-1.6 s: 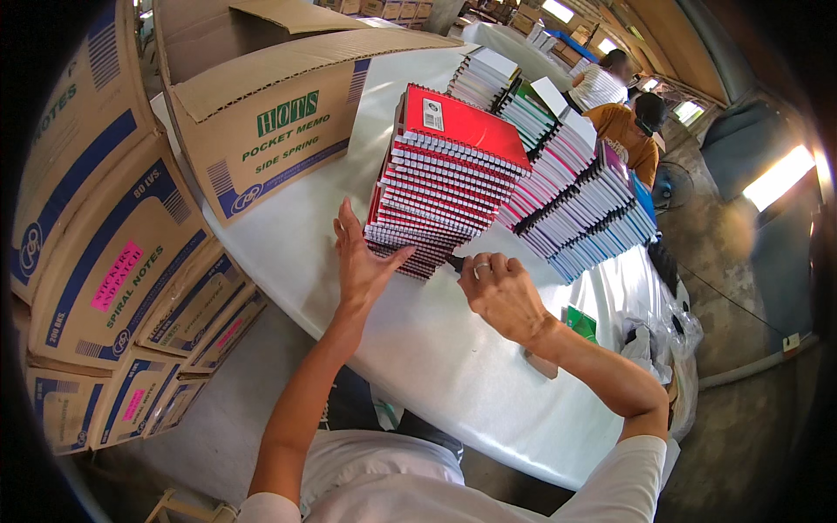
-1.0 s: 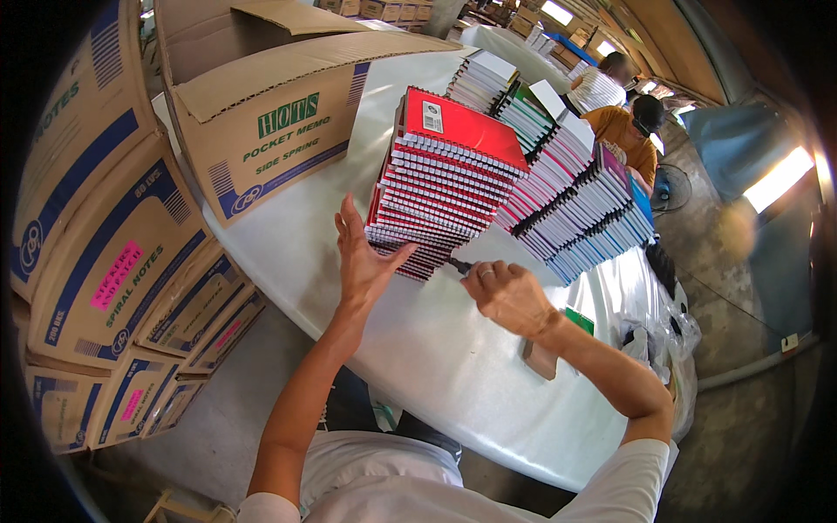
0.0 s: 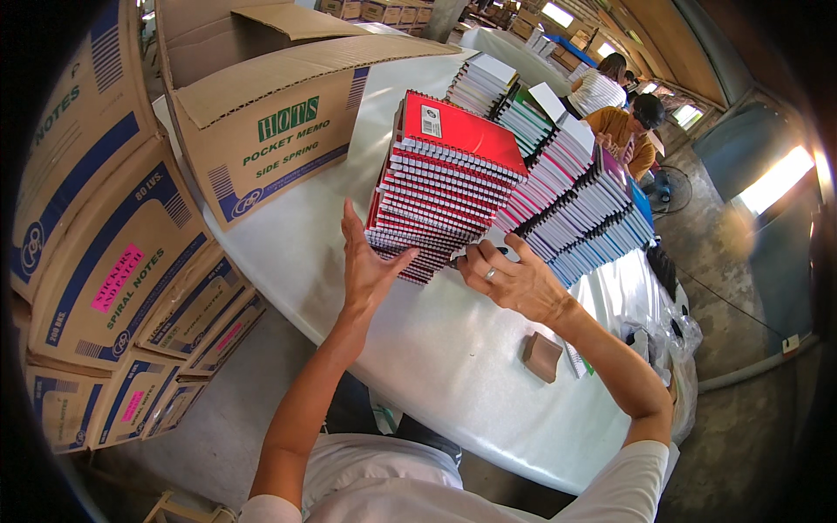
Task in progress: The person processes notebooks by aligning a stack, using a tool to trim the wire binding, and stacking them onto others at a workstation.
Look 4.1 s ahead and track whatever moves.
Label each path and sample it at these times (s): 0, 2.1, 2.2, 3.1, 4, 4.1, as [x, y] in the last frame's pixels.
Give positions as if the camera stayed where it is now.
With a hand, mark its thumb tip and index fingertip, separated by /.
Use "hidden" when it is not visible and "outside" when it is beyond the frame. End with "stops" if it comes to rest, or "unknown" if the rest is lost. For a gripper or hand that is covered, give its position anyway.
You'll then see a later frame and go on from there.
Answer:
wire cutting pliers: [460, 260] [465, 256] [465, 254] [486, 246] stops
left hand: [415, 251]/[348, 203] [511, 149]/[495, 139] [507, 145]/[490, 136] [509, 149]/[497, 130] [505, 147]/[493, 137] [505, 147]/[494, 138]
right hand: [490, 274]/[463, 262] [498, 277]/[487, 257] [496, 282]/[487, 262] [515, 254]/[497, 244] [514, 262]/[502, 247] [513, 266]/[503, 250]

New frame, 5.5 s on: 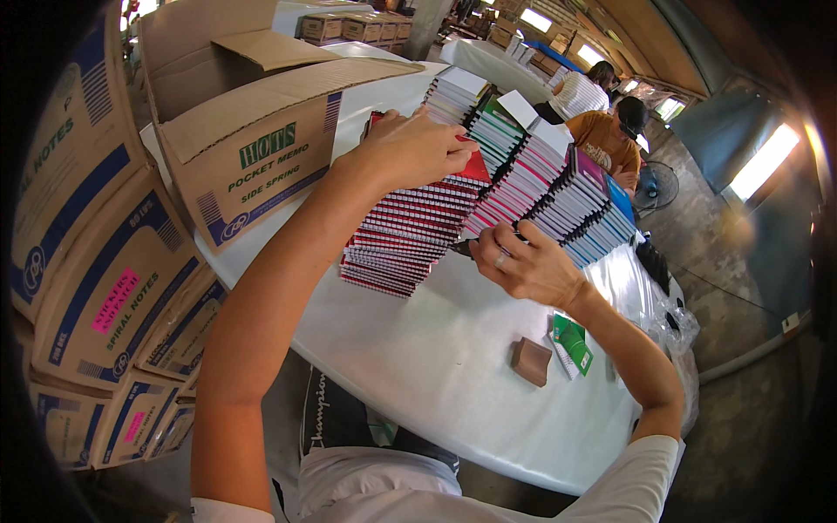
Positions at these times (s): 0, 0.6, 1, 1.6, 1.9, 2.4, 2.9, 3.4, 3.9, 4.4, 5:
wire cutting pliers: [463, 248] [466, 242] [472, 237] [474, 241] [474, 232] [474, 229] [475, 228] [471, 227] [479, 217] [492, 204] [492, 200]
right hand: [499, 261]/[476, 246] [504, 254]/[487, 244] [513, 239]/[484, 230] [514, 241]/[487, 228] [509, 228]/[488, 221] [514, 231]/[487, 219] [506, 241]/[496, 218] [505, 248]/[503, 235] [517, 230]/[508, 214] [529, 205]/[504, 197] [535, 208]/[510, 193]

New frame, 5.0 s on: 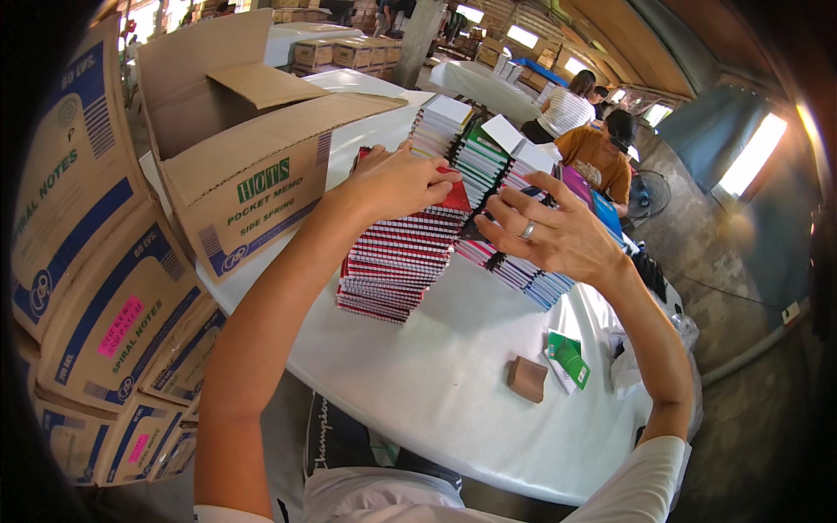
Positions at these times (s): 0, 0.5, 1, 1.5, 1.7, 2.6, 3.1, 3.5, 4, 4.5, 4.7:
stack of red spiral notebooks: [399, 245] [399, 245] [399, 245] [399, 245] [399, 245] [399, 245] [399, 245] [399, 245] [399, 245] [405, 254] [397, 287]
wire cutting pliers: [472, 230] [470, 232] [471, 224] [475, 215] [476, 210] [479, 211] [490, 337] [487, 385] stops
left hand: [446, 187]/[447, 174] [446, 187]/[446, 173] [444, 186]/[443, 173] [445, 178]/[444, 167] [443, 181]/[444, 169] [441, 189]/[446, 176] [454, 180]/[458, 157] [314, 220]/[320, 181] [248, 222]/[261, 192] [370, 350]/[367, 345] [378, 362]/[372, 350]
right hand: [516, 233]/[490, 221] [512, 247]/[490, 226] [512, 236]/[496, 220] [521, 217]/[488, 205] [518, 212]/[488, 201] [518, 219]/[507, 203] [491, 348]/[499, 329] [476, 367]/[492, 337] [443, 277]/[437, 267] [452, 287]/[434, 268] [476, 239]/[450, 221]

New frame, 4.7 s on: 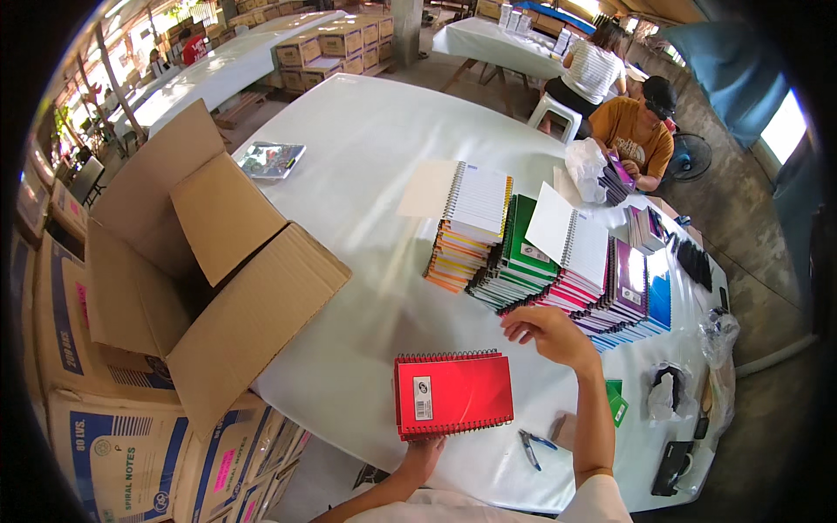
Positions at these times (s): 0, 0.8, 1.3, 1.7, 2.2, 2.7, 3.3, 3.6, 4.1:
stack of red spiral notebooks: [452, 394] [417, 323] [383, 267] [385, 273] [385, 276] [384, 276] [378, 273] [389, 232] [406, 216]
yellow spiral notebook: [467, 197] [467, 197] [467, 197] [475, 196] [482, 203] [488, 211] [484, 230] stops
left hand: [443, 435]/[436, 423] [392, 361]/[395, 360] [356, 335]/[359, 326] [349, 352]/[353, 339] [344, 357]/[348, 343] [343, 355]/[348, 339] [347, 333]/[351, 314] [369, 281]/[369, 270] [382, 252]/[380, 250]
right hand: [526, 343]/[499, 326] [426, 378]/[444, 344] [399, 346]/[415, 323] [444, 214]/[426, 186] [481, 203]/[524, 179] [496, 220]/[520, 195] [392, 339]/[403, 324] [396, 310]/[404, 300] [395, 292]/[408, 283]

